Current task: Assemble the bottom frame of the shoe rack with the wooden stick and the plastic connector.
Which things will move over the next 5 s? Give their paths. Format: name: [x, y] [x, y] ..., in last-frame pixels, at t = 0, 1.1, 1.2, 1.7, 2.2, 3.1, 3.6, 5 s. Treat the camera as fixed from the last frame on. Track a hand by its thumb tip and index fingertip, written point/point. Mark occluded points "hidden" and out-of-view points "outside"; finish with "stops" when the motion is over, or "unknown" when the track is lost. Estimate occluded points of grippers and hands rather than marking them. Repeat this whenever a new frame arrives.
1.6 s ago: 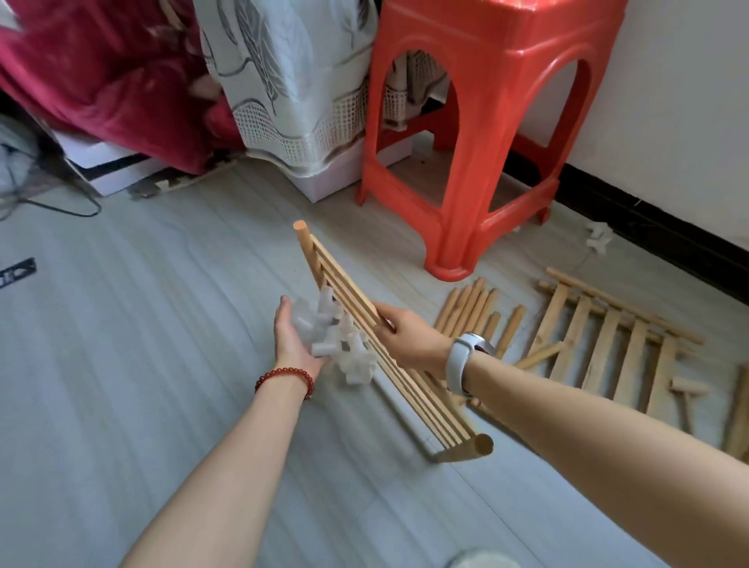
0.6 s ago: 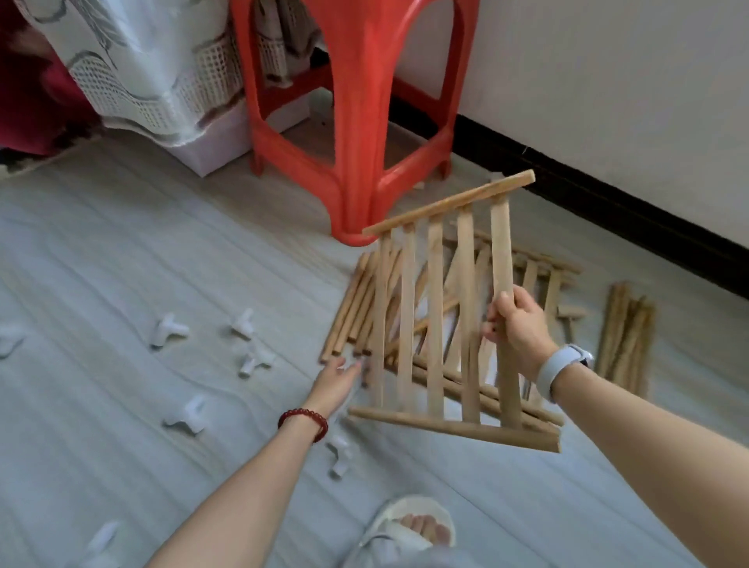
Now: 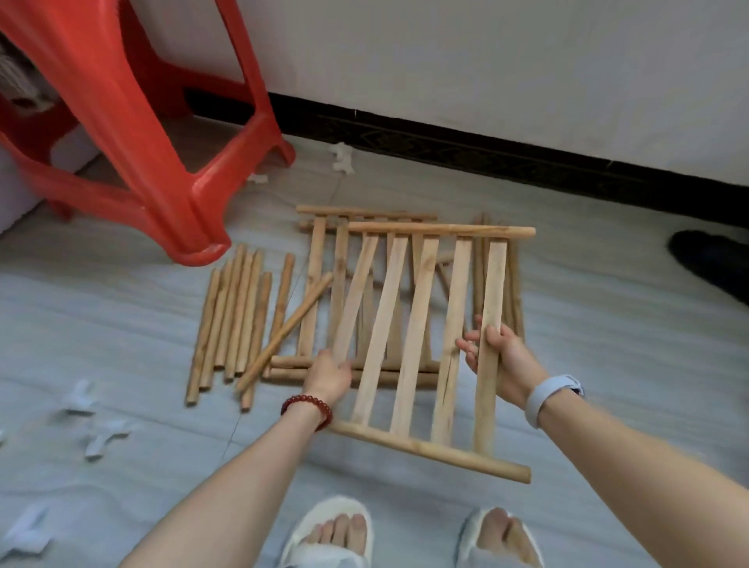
slatted wooden shelf panel: [419, 340] [468, 450] [463, 451] [438, 456] stops
white plastic corner connector: [237, 490] [237, 490] [237, 490] [282, 403] [326, 320] [318, 317] [341, 317] [326, 313]
left hand: [345, 360]/[335, 354] [356, 368]/[373, 336] [307, 384]/[312, 350] [240, 473]/[251, 457] [328, 310]/[326, 294] [331, 293]/[325, 301] [348, 290]/[349, 302] [346, 291]/[340, 301]
right hand: [483, 324]/[472, 319] [443, 354]/[445, 343] [449, 361]/[451, 354] [433, 375]/[434, 365] [434, 376]/[428, 360] stops

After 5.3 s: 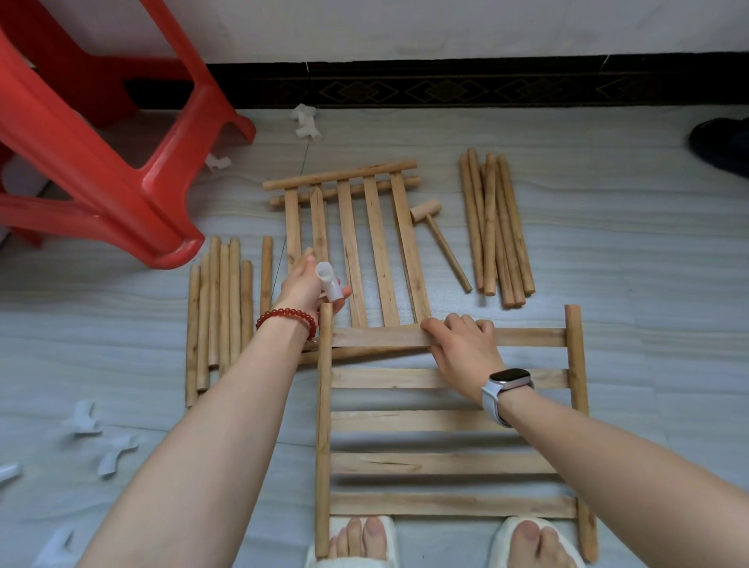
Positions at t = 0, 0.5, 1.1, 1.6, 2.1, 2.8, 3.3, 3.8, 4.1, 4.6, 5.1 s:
slatted wooden shelf panel: [451, 422] [450, 422] [451, 422] [449, 418] [484, 343] [510, 390] [492, 373] [420, 374] [416, 379] [450, 344] [398, 397]
white plastic corner connector: [329, 281] [333, 284] [334, 286] [328, 289] [340, 223] [346, 313] [332, 279] [272, 313] [272, 322] [304, 275] [244, 335]
left hand: [317, 258]/[318, 257] [319, 253]/[325, 261] [339, 265]/[341, 274] [314, 270]/[337, 277] [338, 200]/[354, 210] [325, 251]/[318, 306] [281, 223]/[290, 230] [171, 502]/[153, 482] outside [164, 553]/[186, 521] [300, 371]/[271, 316]
right hand: [435, 335]/[420, 319] [433, 334]/[419, 319] [432, 335]/[420, 319] [427, 331]/[417, 320] [461, 267]/[458, 256] [461, 338]/[479, 329] [439, 311]/[410, 290] [349, 327]/[333, 317] [347, 342]/[333, 325] [378, 316]/[362, 289] [312, 361]/[301, 366]

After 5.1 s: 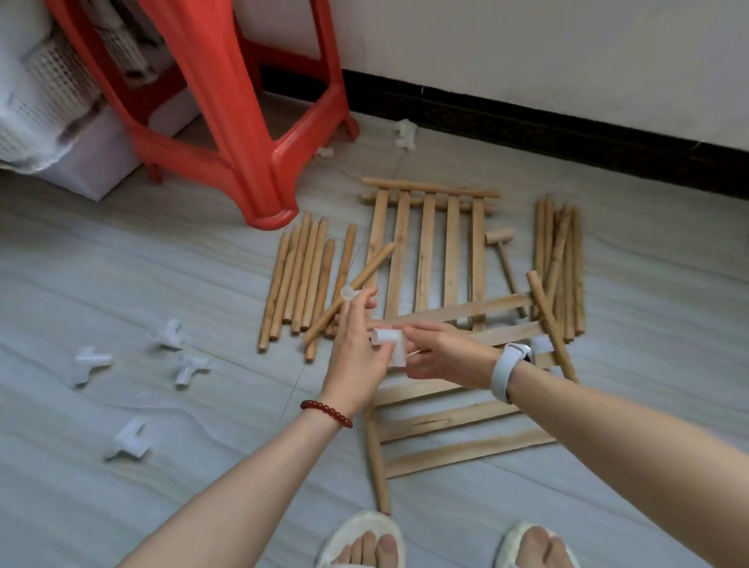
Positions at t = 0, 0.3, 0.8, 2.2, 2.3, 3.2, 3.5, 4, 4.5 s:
slatted wooden shelf panel: [462, 381] [475, 380] [469, 379] [514, 352] [517, 354] [523, 365] [522, 368] [523, 362] [520, 346]
white plastic corner connector: [350, 294] [368, 293] [365, 284] [374, 277] [374, 277] [373, 297] [372, 301] [375, 291] [383, 255]
white plastic corner connector: [390, 344] [484, 312] [619, 293] outside outside outside outside hidden hidden
left hand: [389, 336]/[382, 284] [475, 317]/[481, 264] [497, 304]/[495, 291] [557, 308]/[579, 301] [555, 309]/[577, 303] [563, 329]/[578, 320] [556, 327]/[579, 319] [556, 323]/[575, 320] [548, 293]/[549, 281]
right hand: [398, 331]/[384, 334] [480, 306]/[473, 304] [616, 277]/[607, 289] outside/[730, 263] outside/[733, 275] [735, 258]/[715, 330] [729, 256]/[727, 323] [696, 265]/outside [704, 275]/[688, 270]

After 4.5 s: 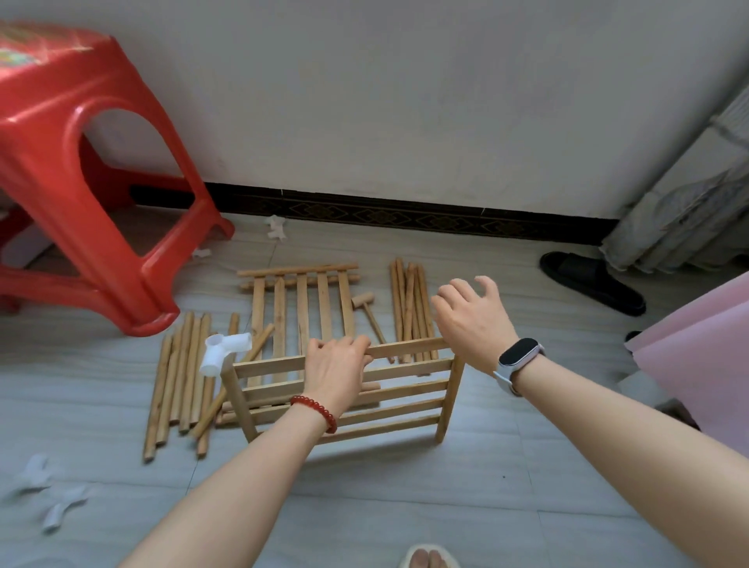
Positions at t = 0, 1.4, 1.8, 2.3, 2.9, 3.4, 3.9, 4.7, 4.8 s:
slatted wooden shelf panel: [349, 392] [310, 442] [304, 443] [311, 439] [337, 431] [402, 423] [543, 408] [419, 495] [429, 515]
white plastic corner connector: [224, 350] [215, 378] [212, 376] [222, 372] [254, 346] [332, 269] [339, 363] [215, 420] [223, 421]
white plastic corner connector: hidden [355, 359] [350, 361] [362, 351] [392, 346] hidden hidden hidden hidden
white plastic corner connector: hidden outside outside [275, 481] [351, 476] [425, 408] [658, 392] [500, 390] [506, 396]
left hand: [368, 346]/[370, 337] outside outside [279, 486]/[264, 475] [253, 492]/[255, 495] [390, 389]/[373, 373] [521, 379]/[500, 386] [431, 393]/[384, 388] [448, 426]/[420, 441]
right hand: [446, 315]/[443, 312] [213, 527]/[187, 508] [225, 535]/[209, 521] [277, 457]/[277, 464] [347, 464]/[352, 461] [418, 394]/[423, 391] [628, 355]/[635, 340] [494, 360]/[475, 339] [513, 356]/[504, 341]

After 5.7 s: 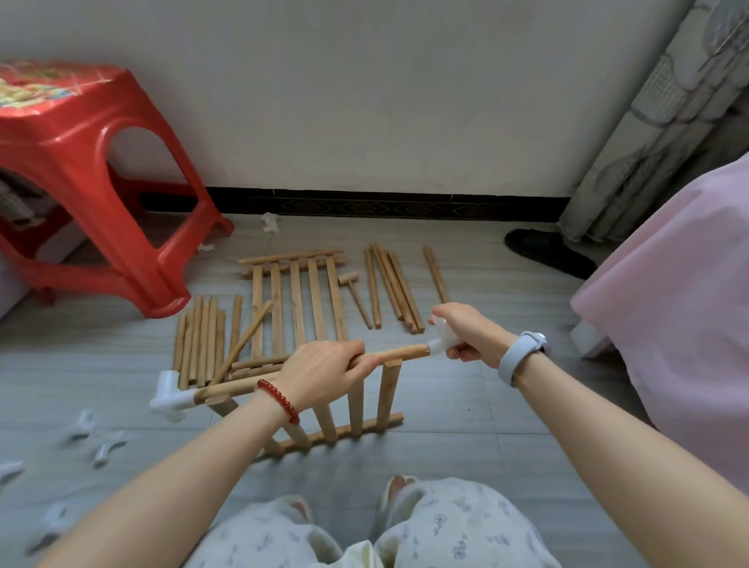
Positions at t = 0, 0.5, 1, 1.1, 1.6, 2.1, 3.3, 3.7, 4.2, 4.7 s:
slatted wooden shelf panel: [322, 404] [323, 401] [315, 401] [316, 400] [316, 400] [292, 395] [173, 370] [148, 309] [242, 286] [272, 298]
white plastic corner connector: [170, 396] [168, 406] [167, 396] [165, 396] [166, 390] [158, 374] [56, 321] [132, 144] [342, 181] [350, 185]
white plastic corner connector: hidden hidden hidden hidden hidden [209, 462] [85, 461] outside [124, 161] [191, 212]
white plastic corner connector: [445, 337] [447, 340] [436, 347] [429, 351] [419, 345] [391, 309] [244, 291] [269, 355] [338, 404] [345, 403]
white plastic corner connector: [52, 522] [52, 522] [52, 522] [52, 522] [52, 522] [52, 522] hidden hidden hidden [62, 376]
left hand: [378, 352]/[357, 364] [379, 354]/[360, 366] [377, 358]/[354, 371] [377, 357]/[353, 368] [373, 342]/[352, 354] [290, 328]/[272, 325] [80, 482]/[68, 468] [35, 428]/[36, 412] [62, 330]/[51, 354] [90, 375]/[55, 352]
right hand: [435, 311]/[427, 321] [429, 311]/[433, 332] [430, 303]/[418, 331] [429, 311]/[424, 331] [421, 309]/[413, 321] [303, 344]/[309, 339] [127, 306]/[121, 296] [182, 235]/[162, 229] [336, 262]/[325, 256] [339, 264]/[330, 257]

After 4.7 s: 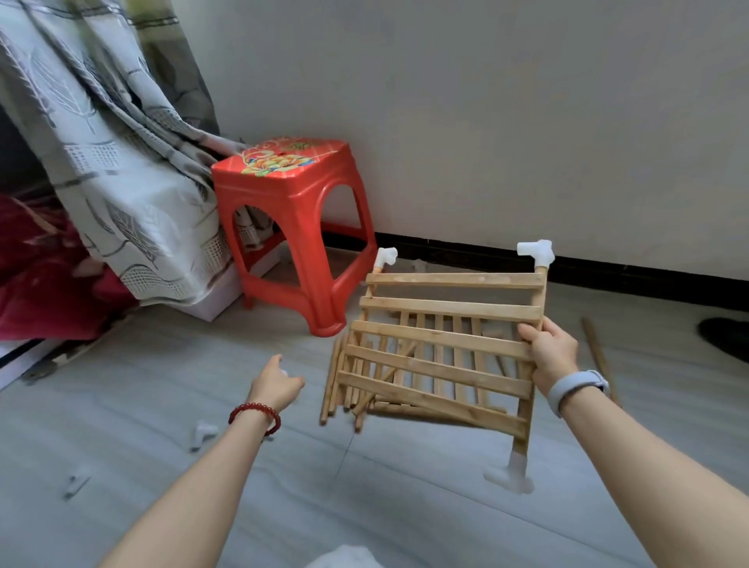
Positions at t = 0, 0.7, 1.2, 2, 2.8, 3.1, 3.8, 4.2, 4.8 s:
slatted wooden shelf panel: [442, 345] [415, 366] [388, 409] [516, 347] [527, 354] [532, 353] [526, 351] [526, 336] [527, 334]
white plastic corner connector: [537, 252] hidden hidden hidden [593, 398] [603, 400] [594, 390] [616, 369] [617, 371]
white plastic corner connector: [385, 258] [354, 311] [394, 301] [632, 245] [622, 247] [634, 247] [630, 240] [629, 215] [630, 212]
white plastic corner connector: [510, 474] [567, 493] [509, 477] [409, 448] [440, 466] [443, 464] [437, 457] [461, 454] [459, 458]
white plastic corner connector: [282, 374] [271, 362] [367, 358] [409, 276] [406, 299] [406, 300] [409, 323] [397, 329] [393, 322]
left hand: [300, 378]/[278, 352] [312, 328]/[301, 349] [406, 336]/[390, 349] [409, 269]/[403, 255] [413, 293]/[410, 303] [415, 285]/[408, 296] [374, 272]/[395, 313] [363, 276]/[382, 315] [383, 278]/[396, 317]
right hand: [519, 328]/[512, 319] [502, 385]/[492, 388] [381, 388]/[373, 378] [452, 313]/[455, 312] [455, 334]/[458, 330] [456, 335]/[459, 329] [451, 334]/[453, 328] [449, 340]/[454, 337] [450, 334]/[456, 330]

